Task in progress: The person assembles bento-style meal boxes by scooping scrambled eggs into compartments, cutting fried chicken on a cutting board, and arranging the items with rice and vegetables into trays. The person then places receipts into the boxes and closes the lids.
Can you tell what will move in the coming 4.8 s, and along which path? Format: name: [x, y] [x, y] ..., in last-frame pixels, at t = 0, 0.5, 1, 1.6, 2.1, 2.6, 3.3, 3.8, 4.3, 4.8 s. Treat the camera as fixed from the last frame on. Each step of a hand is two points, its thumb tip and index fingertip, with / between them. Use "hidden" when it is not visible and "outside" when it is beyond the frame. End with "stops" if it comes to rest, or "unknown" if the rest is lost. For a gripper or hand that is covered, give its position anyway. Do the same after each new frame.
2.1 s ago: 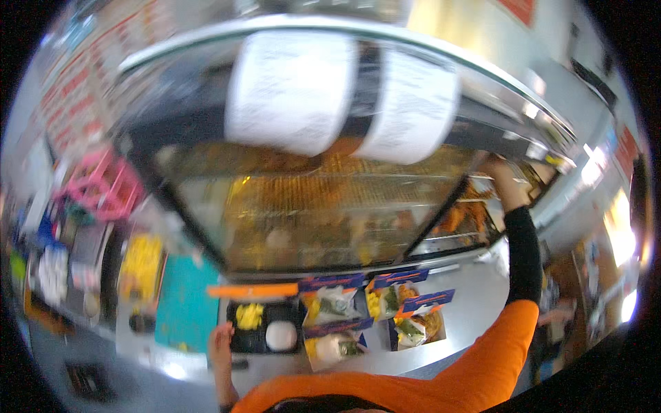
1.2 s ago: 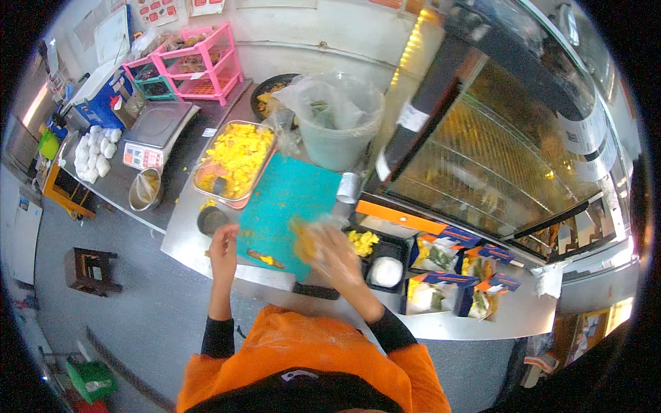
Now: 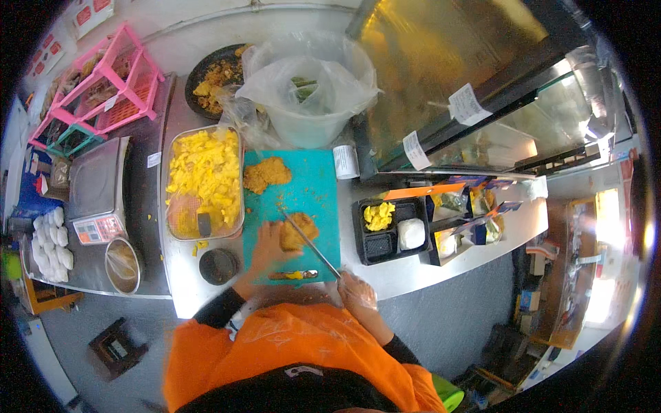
large black-handled knife: [316, 251] [315, 261] [317, 254] [314, 243] [318, 248] [296, 256] [301, 250] [303, 247] [341, 220] [346, 235]
left hand: [296, 251]/[278, 221] [318, 201]/[323, 183] [335, 198]/[340, 180] [331, 187]/[334, 168] [334, 189]/[336, 171] [300, 191]/[299, 171] [279, 189]/[278, 171] [302, 182]/[302, 165] [275, 237]/[272, 233] [253, 241]/[248, 228]
right hand: [336, 286]/[341, 274] [323, 276]/[326, 273] [320, 272]/[324, 267] [322, 263]/[323, 263] [325, 268]/[330, 262] [307, 278]/[314, 279] [320, 268]/[322, 268] [313, 270]/[307, 265] [312, 246]/[338, 216] [281, 219]/[284, 209]

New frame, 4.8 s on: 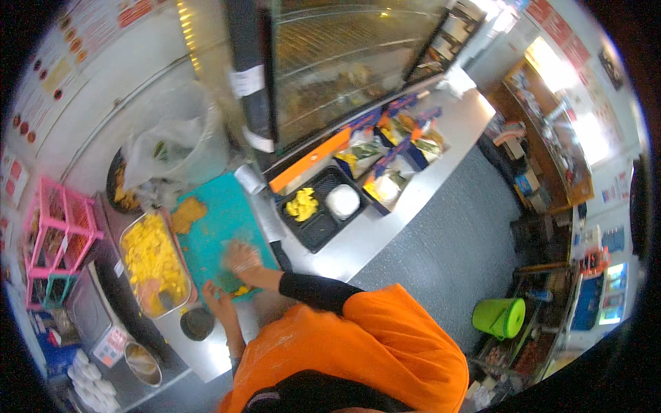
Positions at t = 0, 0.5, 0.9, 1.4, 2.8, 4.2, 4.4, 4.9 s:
breaded chicken cutlet: [238, 258] [380, 212] [430, 168] [394, 168] stops
breaded chicken cutlet: [188, 215] [188, 215] [188, 215] [188, 215] [202, 216] [225, 239] stops
large black-handled knife: [272, 233] [272, 233] [272, 233] [272, 233] [277, 231] [250, 247] [261, 239] [253, 232]
left hand: [220, 289]/[210, 280] [338, 232]/[343, 224] [387, 189]/[391, 177] [380, 204]/[383, 193] [211, 234]/[192, 218] [236, 188]/[237, 182] [235, 185]/[239, 179] [228, 178]/[230, 173]
right hand: [232, 258]/[231, 248] [385, 211]/[362, 201] [435, 163]/[419, 157] [381, 170]/[374, 168] [295, 258]/[300, 240] [263, 259]/[272, 261] [278, 257]/[288, 258] [268, 242]/[278, 238]

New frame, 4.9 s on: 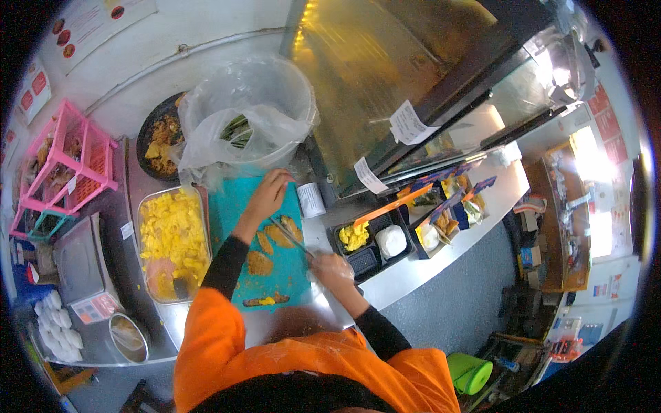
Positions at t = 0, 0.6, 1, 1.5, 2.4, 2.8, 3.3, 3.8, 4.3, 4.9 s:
breaded chicken cutlet: [272, 244] [272, 244] [272, 244] [272, 244] [262, 233] [455, 205] [420, 190] [416, 203] [422, 199] [428, 193]
large black-handled knife: [299, 246] [278, 263] [273, 267] [328, 270] stops
left hand: [288, 182]/[291, 176] [251, 203]/[254, 195] [257, 207]/[257, 196] [251, 280]/[240, 267] [238, 286]/[237, 273] [399, 235]/[394, 214] [410, 206]/[403, 189] [394, 220]/[402, 201] [493, 184]/[492, 175] [516, 218]/[517, 211]
right hand: [308, 259]/[317, 256] [290, 275]/[299, 274] [283, 283]/[285, 281] [324, 311]/[345, 288] [249, 235]/[253, 226] [459, 219]/[450, 190] [418, 190]/[407, 190] [416, 192]/[404, 199] [536, 155]/[524, 130] [528, 156]/[539, 140]

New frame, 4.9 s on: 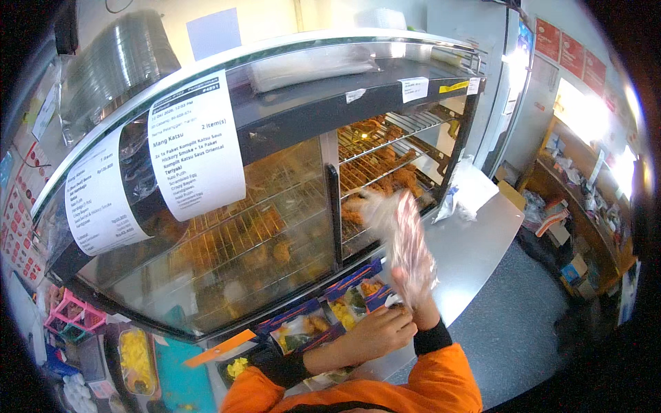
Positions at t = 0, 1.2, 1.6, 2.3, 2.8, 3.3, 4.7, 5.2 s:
breaded chicken cutlet: hidden [418, 208] [196, 382] [187, 361] [191, 363] [185, 375] stops
large black-handled knife: [231, 393] [231, 393] [231, 393] [231, 393] [222, 404] [197, 381] [213, 378] [210, 380]
left hand: [408, 340]/[407, 329] [233, 395]/[233, 392] outside [205, 367]/[186, 356] [203, 374]/[188, 360] [166, 351]/[162, 344] [191, 341]/[193, 334] [175, 344]/[177, 337]
right hand: [382, 249]/[402, 206] [430, 228]/[433, 207] [199, 389]/[199, 378] [263, 411]/[259, 397] outside [219, 401]/[219, 394] [217, 394]/[225, 392] [212, 390]/[216, 388]

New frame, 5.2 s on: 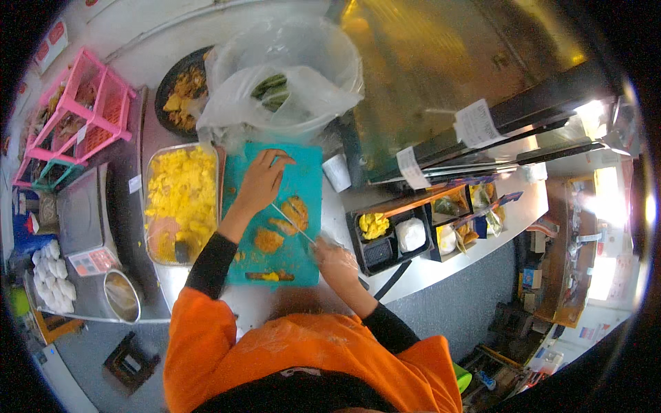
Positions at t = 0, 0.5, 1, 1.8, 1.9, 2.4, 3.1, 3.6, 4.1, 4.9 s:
breaded chicken cutlet: [284, 224] [284, 224] [284, 224] [284, 224] [284, 224] [266, 234] [365, 242] [357, 241] hidden hidden
large black-handled knife: [302, 232] [276, 235] [285, 256] [315, 214] [321, 227] stops
left hand: [280, 174]/[290, 164] [256, 186]/[265, 173] [257, 202]/[264, 189] [261, 250]/[251, 242] [261, 244]/[252, 236] [237, 252]/[233, 241] [357, 253]/[341, 235] [358, 260]/[339, 246] [303, 238]/[301, 223] [107, 236]/[102, 225]
right hand: [314, 249]/[317, 245] [296, 259]/[297, 251] [299, 278]/[299, 272] [303, 274]/[325, 236] [287, 263]/[301, 216] [258, 242]/[255, 220] [359, 261]/[350, 236] [349, 251]/[342, 227] [368, 278]/[351, 260] [319, 25]/[322, 28]

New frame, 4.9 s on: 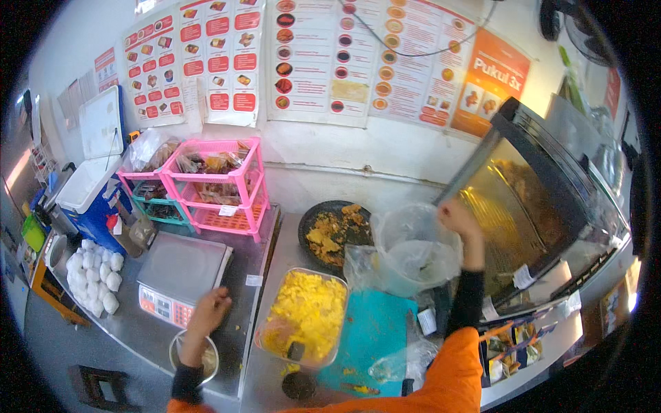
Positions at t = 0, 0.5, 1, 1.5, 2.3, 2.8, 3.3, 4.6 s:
small clear packet of greens: hidden hidden [425, 274] [388, 340] [465, 342] hidden hidden hidden
small brown sauce packet: hidden [234, 158] [234, 152] [284, 180] hidden hidden hidden hidden
left hand: [229, 303]/[225, 292] [236, 155]/[227, 155] [224, 141]/[222, 145] [272, 182]/[272, 183] [393, 395]/[398, 392] outside unknown
right hand: [442, 214]/[442, 216] [426, 268]/[425, 258] [435, 273]/[432, 267] [409, 333]/[409, 328] [455, 344]/[461, 342] outside unknown

